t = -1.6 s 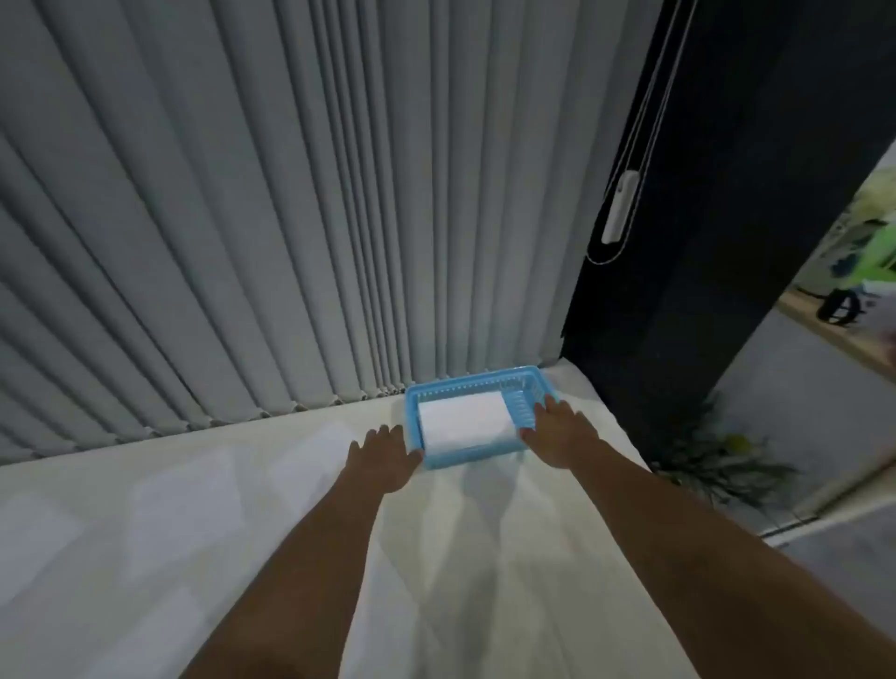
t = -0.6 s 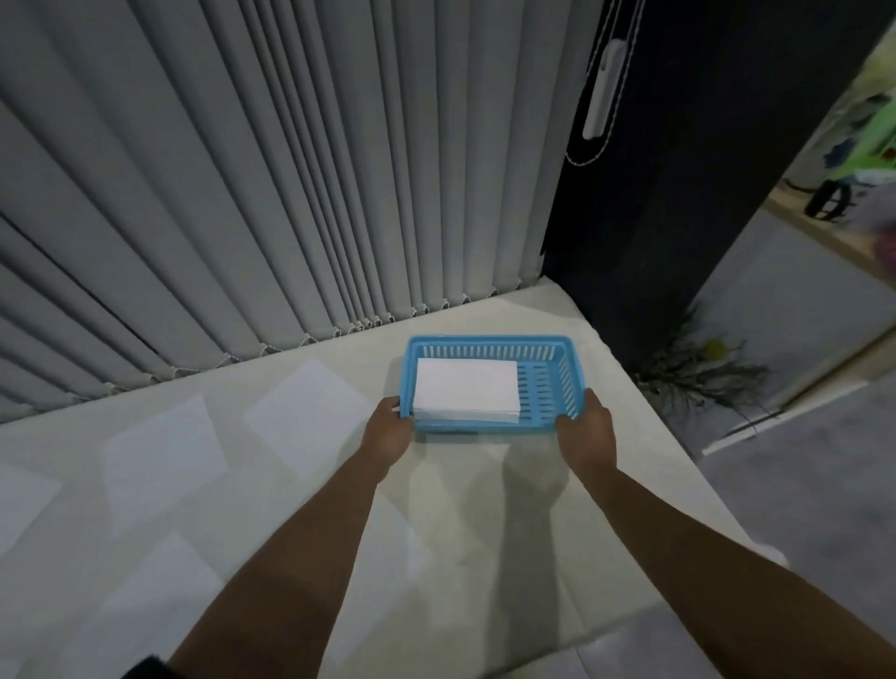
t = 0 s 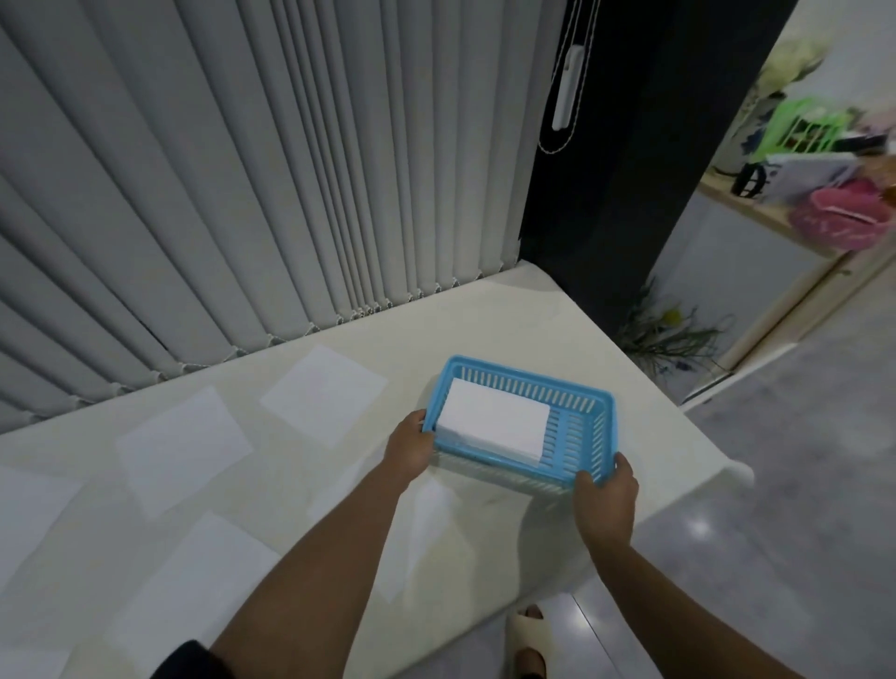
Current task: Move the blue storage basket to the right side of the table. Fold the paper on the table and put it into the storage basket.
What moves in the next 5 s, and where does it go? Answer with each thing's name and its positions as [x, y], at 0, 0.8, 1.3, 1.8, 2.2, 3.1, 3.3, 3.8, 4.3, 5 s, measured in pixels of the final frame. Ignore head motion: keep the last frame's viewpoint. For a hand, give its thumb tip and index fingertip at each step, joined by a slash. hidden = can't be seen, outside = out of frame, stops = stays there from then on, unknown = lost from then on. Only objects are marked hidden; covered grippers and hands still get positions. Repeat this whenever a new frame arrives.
white paper sheet: [399, 525] [399, 525] [396, 522] [410, 540] [412, 543] [416, 555] [403, 536] [385, 462] [467, 387] [492, 415]
left hand: [427, 434]/[433, 416] [332, 498]/[311, 475] [323, 505]/[327, 500] [391, 523]/[380, 564] [383, 542]/[370, 521] [383, 547]/[383, 548] [366, 542]/[366, 541] [381, 487]/[380, 468] [420, 383]/[421, 389] [441, 399]/[441, 402]
right hand: [585, 474]/[617, 455] [399, 454]/[386, 437] [383, 442]/[374, 442] [437, 499]/[439, 501] [435, 525]/[409, 497] [429, 537]/[415, 488] [423, 509]/[430, 465] [404, 477]/[401, 488] [509, 410]/[511, 418] [531, 426]/[533, 442]

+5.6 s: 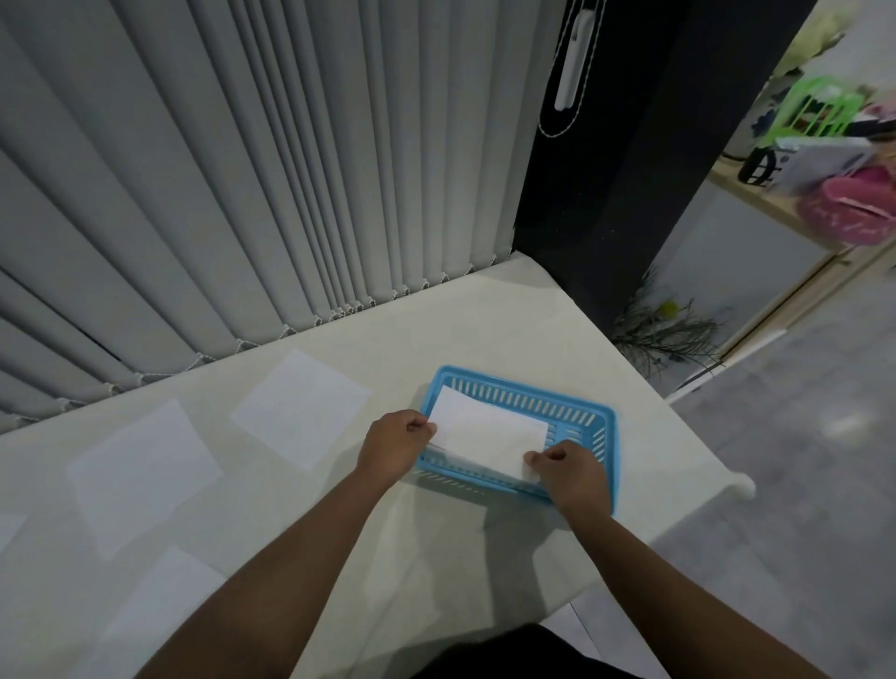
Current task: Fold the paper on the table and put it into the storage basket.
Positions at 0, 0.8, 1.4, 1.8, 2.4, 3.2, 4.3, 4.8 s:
left hand: [431, 421]/[427, 423] [431, 415]/[429, 427] [417, 418]/[427, 412] [411, 414]/[431, 405] [405, 422]/[425, 404] [445, 450]/[441, 420] [411, 431]/[399, 403] [301, 421]/[278, 403]
right hand: [530, 450]/[541, 467] [535, 455]/[544, 476] [540, 450]/[544, 468] [542, 448]/[548, 442] [552, 444]/[550, 436] [511, 485]/[517, 453] [516, 443]/[530, 409] [371, 380]/[378, 357]

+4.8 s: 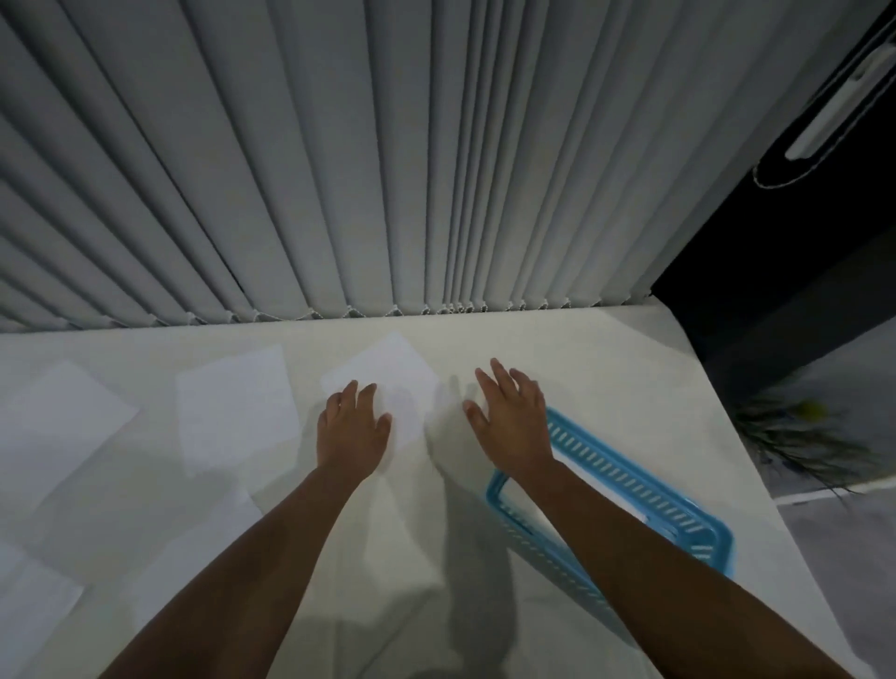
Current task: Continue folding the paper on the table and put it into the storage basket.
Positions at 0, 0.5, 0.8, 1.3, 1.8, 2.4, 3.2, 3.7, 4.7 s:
white paper sheet: [388, 385] [385, 400] [398, 409] [408, 408] [408, 414] [407, 394] [575, 473] [572, 499] [563, 492]
left hand: [385, 413]/[369, 386] [361, 380]/[345, 350] [360, 379]/[363, 382] [400, 409]/[386, 399] [393, 395]/[388, 398] [414, 409]/[412, 388] [522, 449]/[527, 464] [497, 455]/[516, 457] [484, 454]/[512, 452]
right hand: [469, 401]/[480, 375] [397, 359]/[397, 330] [400, 350]/[390, 343] [443, 400]/[432, 395] [454, 407]/[443, 391] [458, 426]/[456, 448] [629, 523]/[634, 534] [644, 545]/[642, 557] [632, 531]/[631, 541]

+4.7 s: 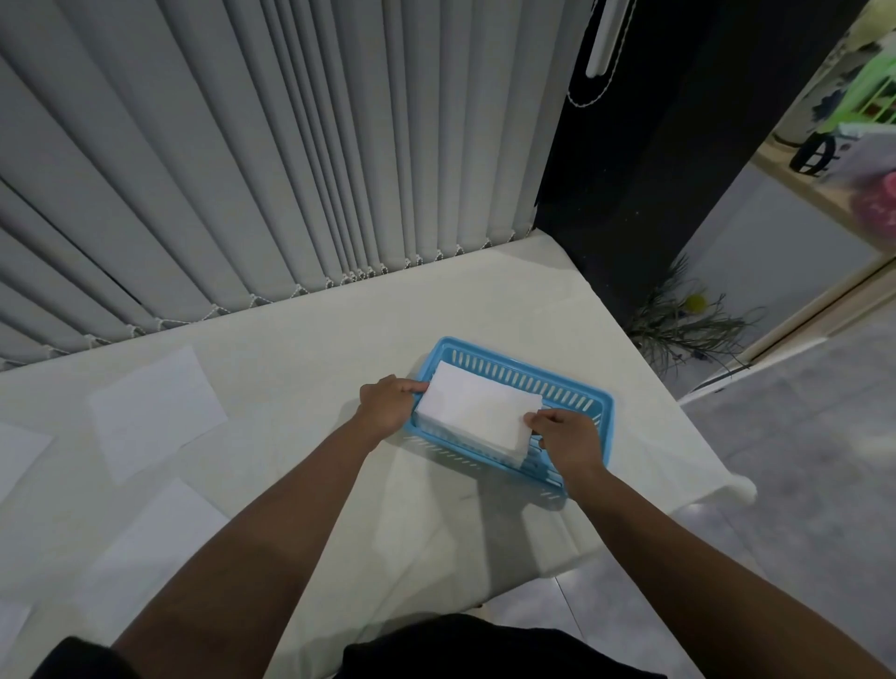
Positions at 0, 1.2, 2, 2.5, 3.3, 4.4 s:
blue plastic basket: [510, 414] [510, 414] [461, 408] [355, 425] [349, 433] [349, 433]
white paper sheet: [479, 407] [482, 407] [310, 426] stops
white paper sheet: [151, 560] [151, 560] [151, 560] [151, 560] [151, 560] [183, 583]
left hand: [395, 387]/[424, 382] [446, 405]/[443, 370] [360, 385]/[378, 395] [238, 410]/[255, 415] [144, 495]/[131, 481] [88, 601]/[97, 596]
right hand: [527, 414]/[527, 421] [497, 442]/[516, 399] [516, 411]/[547, 393] [406, 427]/[435, 403] [262, 476]/[279, 420] [165, 510]/[168, 509]

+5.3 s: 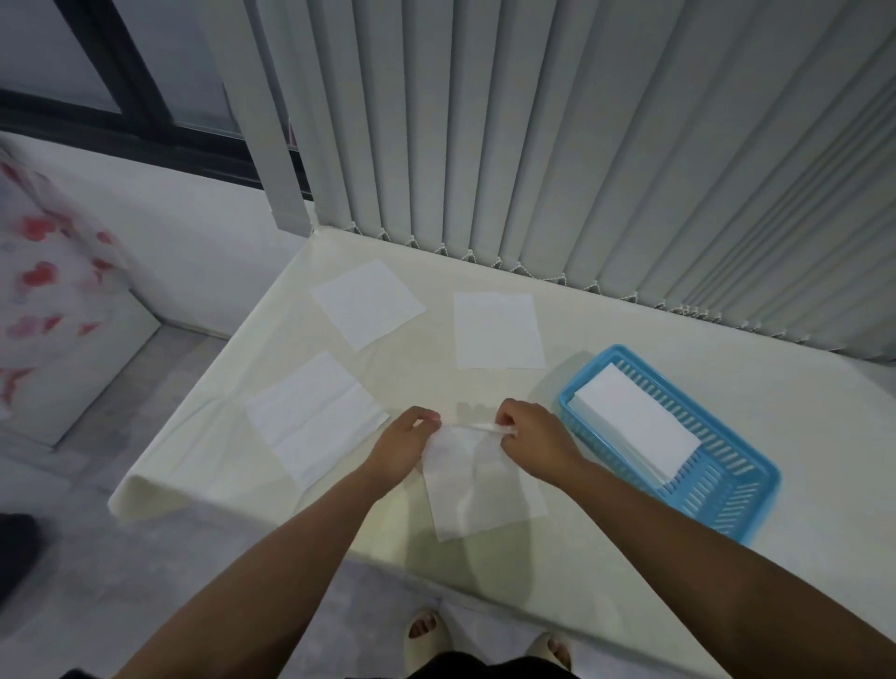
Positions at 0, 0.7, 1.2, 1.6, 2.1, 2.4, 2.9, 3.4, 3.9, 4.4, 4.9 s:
white paper sheet: [480, 479] [486, 502] [484, 444] [484, 434] [549, 398] [630, 404] [648, 419] [642, 420] [638, 419] stops
left hand: [436, 419]/[443, 423] [470, 480]/[466, 466] [463, 458]/[461, 443] [491, 447]/[494, 430] [529, 385]/[531, 376] [575, 372]/[578, 374] [594, 369]/[595, 374] [568, 370]/[588, 379] stops
right hand: [507, 431]/[500, 426] [515, 503]/[519, 468] [526, 482]/[534, 468] [511, 455]/[502, 466] [577, 433]/[572, 428] [645, 435]/[664, 457] [688, 457]/[691, 475] [697, 466]/[694, 468] [694, 459]/[690, 460] [692, 456]/[687, 459] [688, 458]/[681, 461]

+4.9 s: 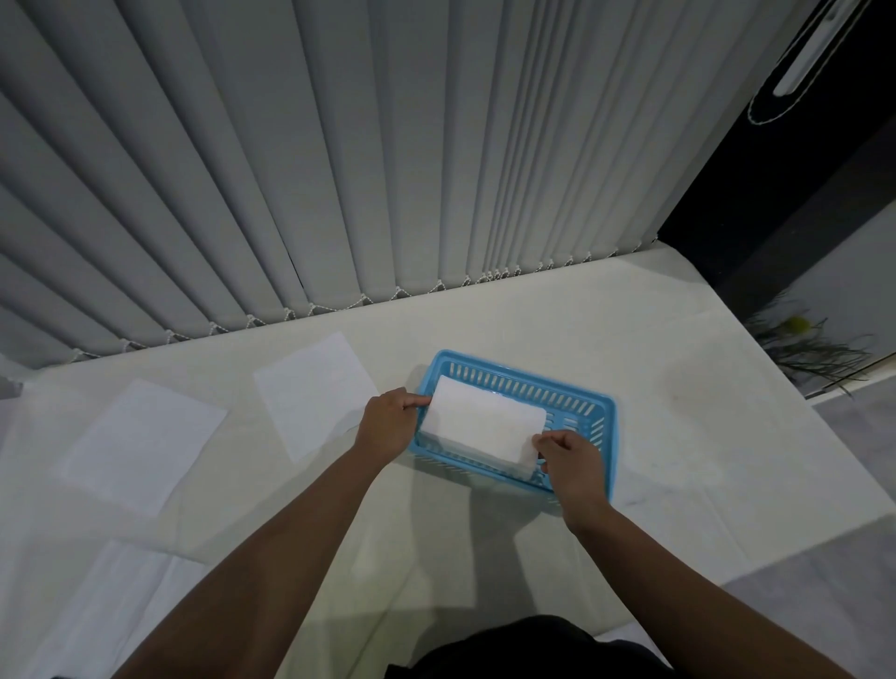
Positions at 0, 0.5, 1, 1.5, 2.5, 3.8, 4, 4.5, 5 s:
white paper sheet: [483, 420] [481, 420] [483, 418] [484, 421] [452, 424] stops
white paper sheet: [316, 393] [316, 393] [316, 393] [316, 393] [309, 394] [350, 411] [350, 408] [346, 422] [315, 405]
left hand: [404, 402]/[429, 399] [405, 401]/[429, 399] [465, 414]/[458, 380] [479, 433]/[443, 374] [278, 401]/[259, 378] [332, 414]/[324, 404] [321, 405]/[311, 388] [309, 429]/[313, 425] [329, 441]/[328, 430]
right hand: [540, 436]/[536, 442] [540, 434]/[536, 439] [499, 444]/[518, 405] [505, 455]/[527, 410] [328, 363]/[326, 336] [377, 393]/[364, 393] [378, 395]/[361, 391] [394, 436]/[380, 433] [350, 429]/[350, 444]

